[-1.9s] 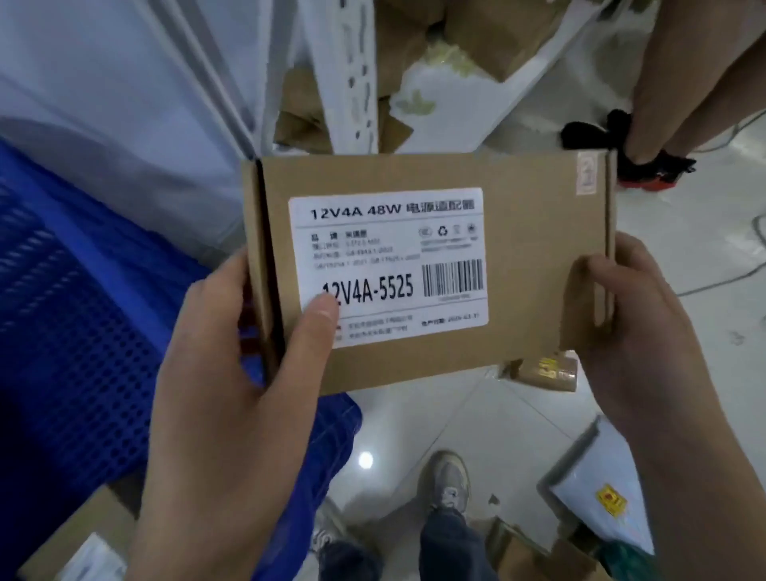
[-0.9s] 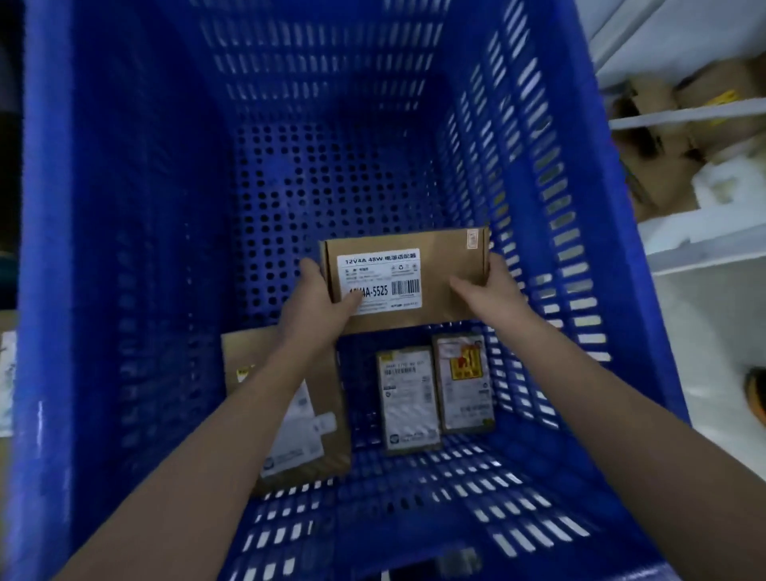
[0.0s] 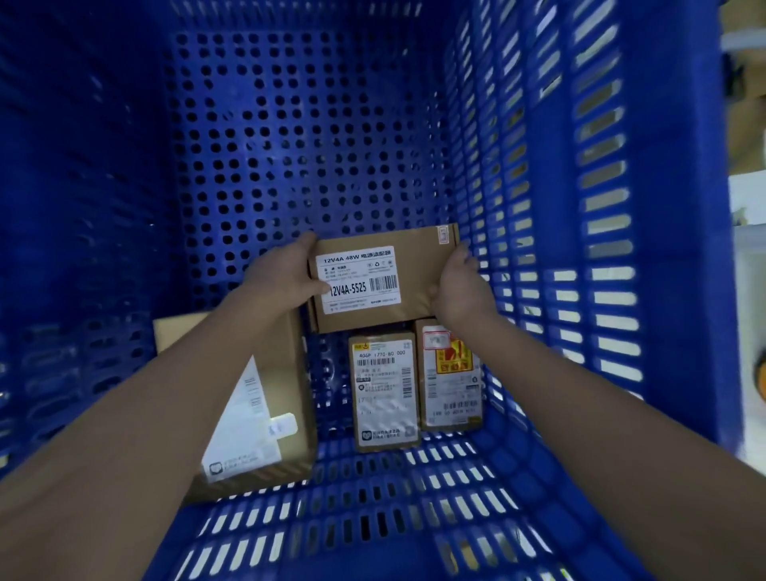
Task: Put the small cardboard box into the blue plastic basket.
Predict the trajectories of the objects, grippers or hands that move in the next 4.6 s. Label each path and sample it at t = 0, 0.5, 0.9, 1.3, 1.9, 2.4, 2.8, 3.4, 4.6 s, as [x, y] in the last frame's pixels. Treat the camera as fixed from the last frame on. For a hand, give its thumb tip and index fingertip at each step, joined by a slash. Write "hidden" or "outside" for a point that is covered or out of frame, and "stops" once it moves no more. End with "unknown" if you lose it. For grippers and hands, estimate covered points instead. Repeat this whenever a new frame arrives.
small cardboard box with fragile stickers: [581, 437] [581, 437] [581, 437] [581, 437] [581, 437] [581, 437] [581, 437] [582, 440] [648, 473]
left hand: [331, 285]/[321, 238] [334, 284]/[328, 234] [372, 245]/[362, 215] outside [713, 482]/[685, 469] [603, 434]/[602, 439] [641, 412]/[624, 403] [597, 431]/[589, 426] [688, 487]/[660, 460]
right hand: [439, 289]/[468, 238] [446, 308]/[465, 287] [434, 270]/[455, 316] outside outside outside [644, 521]/[634, 518] [619, 470]/[609, 469] [688, 521]/[657, 501]

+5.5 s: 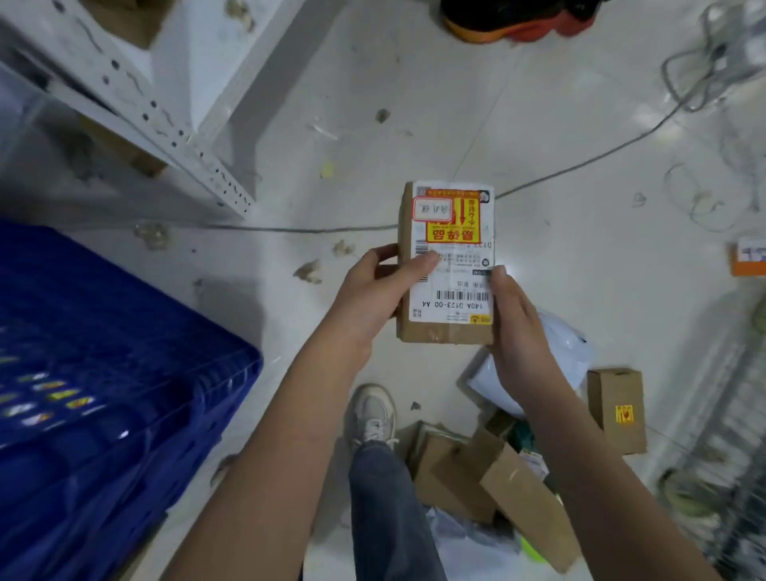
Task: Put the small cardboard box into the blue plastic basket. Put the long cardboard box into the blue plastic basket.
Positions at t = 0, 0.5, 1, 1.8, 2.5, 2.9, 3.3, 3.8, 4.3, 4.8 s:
small cardboard box with fragile stickers: [446, 262] hidden outside outside outside [9, 424] stops

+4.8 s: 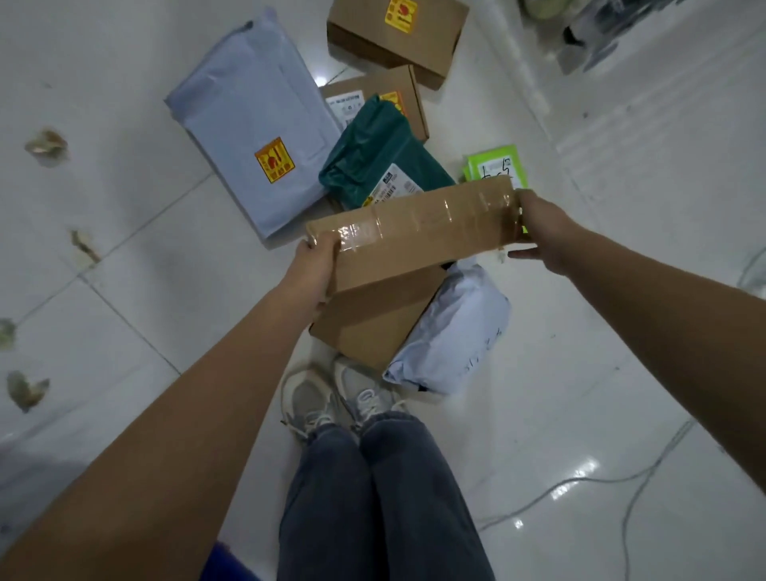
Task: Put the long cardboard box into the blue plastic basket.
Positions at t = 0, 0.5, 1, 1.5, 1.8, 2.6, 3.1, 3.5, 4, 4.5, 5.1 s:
long taped cardboard box: [413, 235] [397, 234] [277, 253] [17, 557] outside hidden hidden hidden outside outside outside
left hand: [335, 233]/[327, 240] [249, 225]/[262, 247] [70, 259]/[122, 297] outside/[14, 443] unknown
right hand: [516, 193]/[501, 204] [517, 186]/[511, 206] [355, 308]/[452, 101] outside unknown

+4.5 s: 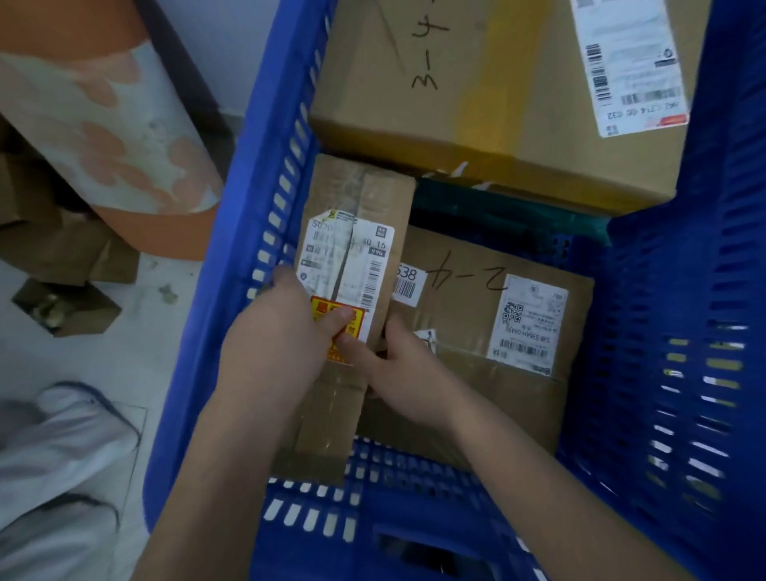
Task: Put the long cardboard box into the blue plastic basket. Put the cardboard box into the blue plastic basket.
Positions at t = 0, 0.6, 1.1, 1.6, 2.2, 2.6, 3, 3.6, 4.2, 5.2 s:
long taped cardboard box: [341, 321] [317, 321] [317, 321] hidden hidden hidden hidden hidden hidden hidden
left hand: [345, 308]/[300, 284] [484, 287]/[462, 249] outside outside outside outside outside outside outside outside
right hand: [335, 327]/[349, 289] [458, 325]/[444, 320] outside outside outside outside outside outside outside outside

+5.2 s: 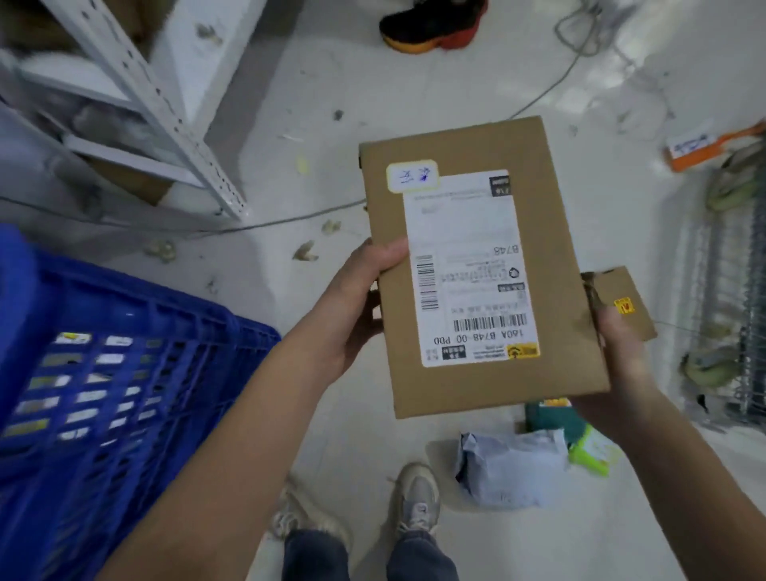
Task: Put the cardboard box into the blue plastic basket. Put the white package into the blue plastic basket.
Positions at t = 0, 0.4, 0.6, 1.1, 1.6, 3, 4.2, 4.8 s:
cardboard box with green and white tape: [481, 266] hidden hidden hidden outside outside stops

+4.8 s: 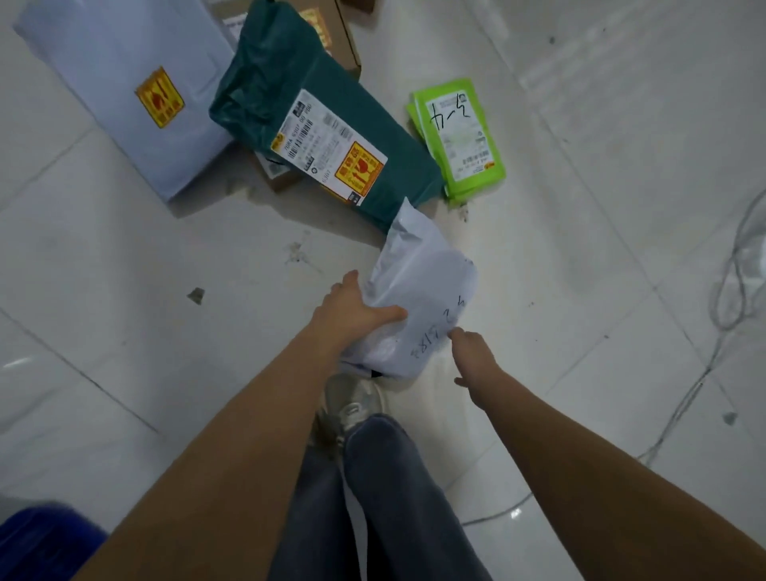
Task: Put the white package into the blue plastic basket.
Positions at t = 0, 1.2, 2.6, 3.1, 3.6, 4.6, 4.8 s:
white plastic mailer package: [410, 294] [381, 387] hidden hidden hidden outside outside
left hand: [406, 308]/[353, 269] [277, 443]/[287, 337] unknown
right hand: [450, 328]/[457, 335] [445, 357]/[399, 378] unknown

